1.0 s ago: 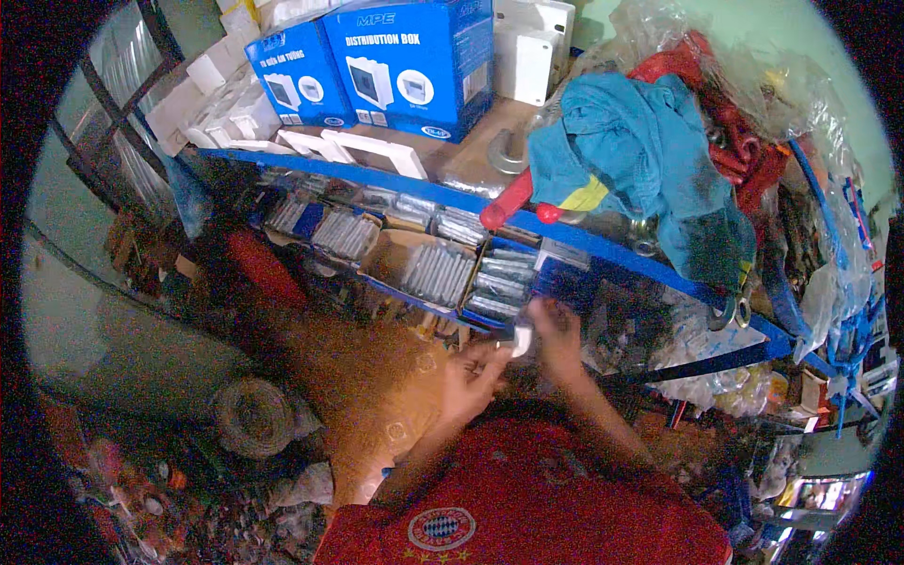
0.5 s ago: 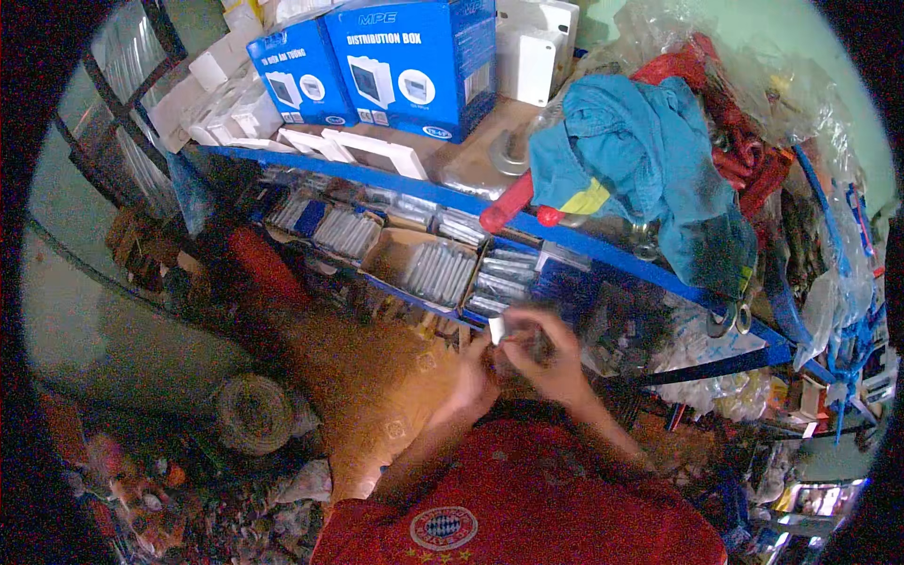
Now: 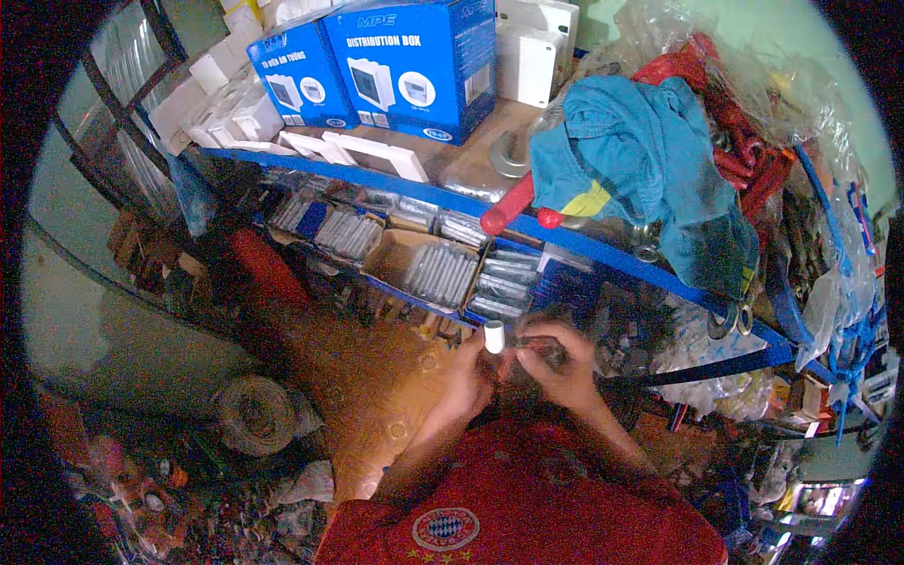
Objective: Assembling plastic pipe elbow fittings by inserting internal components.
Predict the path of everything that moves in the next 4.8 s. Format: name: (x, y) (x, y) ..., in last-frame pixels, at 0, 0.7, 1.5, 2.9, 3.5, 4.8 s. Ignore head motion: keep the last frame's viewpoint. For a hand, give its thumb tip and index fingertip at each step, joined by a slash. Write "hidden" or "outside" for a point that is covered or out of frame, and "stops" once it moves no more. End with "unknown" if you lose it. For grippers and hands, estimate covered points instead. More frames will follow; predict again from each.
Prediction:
small white tape roll: (494, 336) (494, 344) (477, 342) (482, 346) (481, 343) (503, 354)
dark grey pipe elbow fitting: (538, 350) (556, 334) (552, 343) (524, 353) (521, 351) (535, 363)
left hand: (476, 329)/(501, 327) (474, 333)/(488, 339) (486, 346)/(480, 332) (486, 351)/(482, 334) (493, 353)/(490, 334) (507, 363)/(507, 344)
right hand: (522, 353)/(527, 332) (544, 336)/(549, 309) (533, 343)/(536, 327) (515, 354)/(518, 337) (509, 349)/(515, 332) (534, 363)/(528, 339)

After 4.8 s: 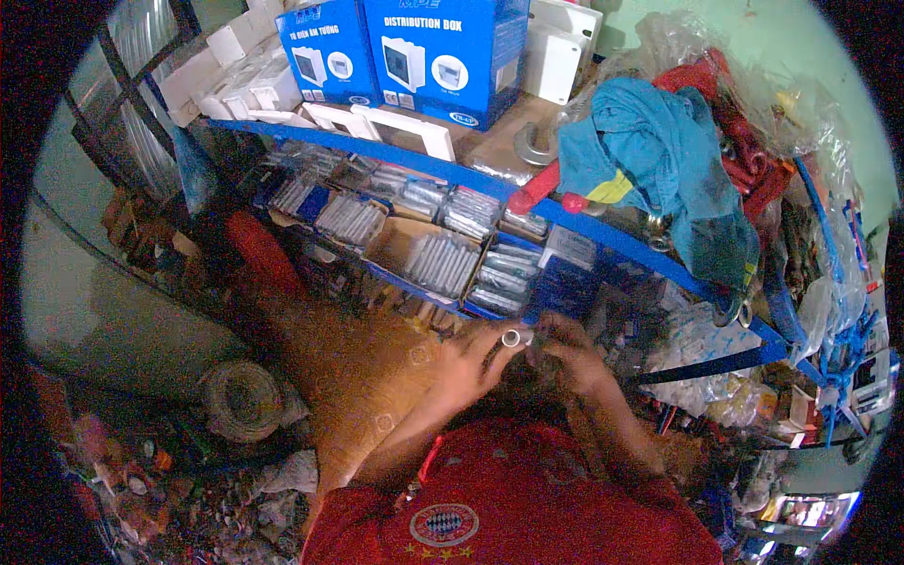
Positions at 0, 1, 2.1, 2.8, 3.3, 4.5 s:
dark grey pipe elbow fitting: (541, 350) (546, 344) (541, 342) (511, 365) (508, 351) (666, 433)
left hand: (514, 348)/(516, 329) (520, 347)/(517, 329) (516, 346)/(519, 343) (479, 336)/(501, 340) (504, 335)/(511, 329) (652, 435)/(660, 419)
right hand: (540, 350)/(534, 327) (545, 339)/(547, 337) (533, 327)/(536, 324) (509, 331)/(510, 332) (542, 330)/(551, 307) (686, 427)/(679, 426)

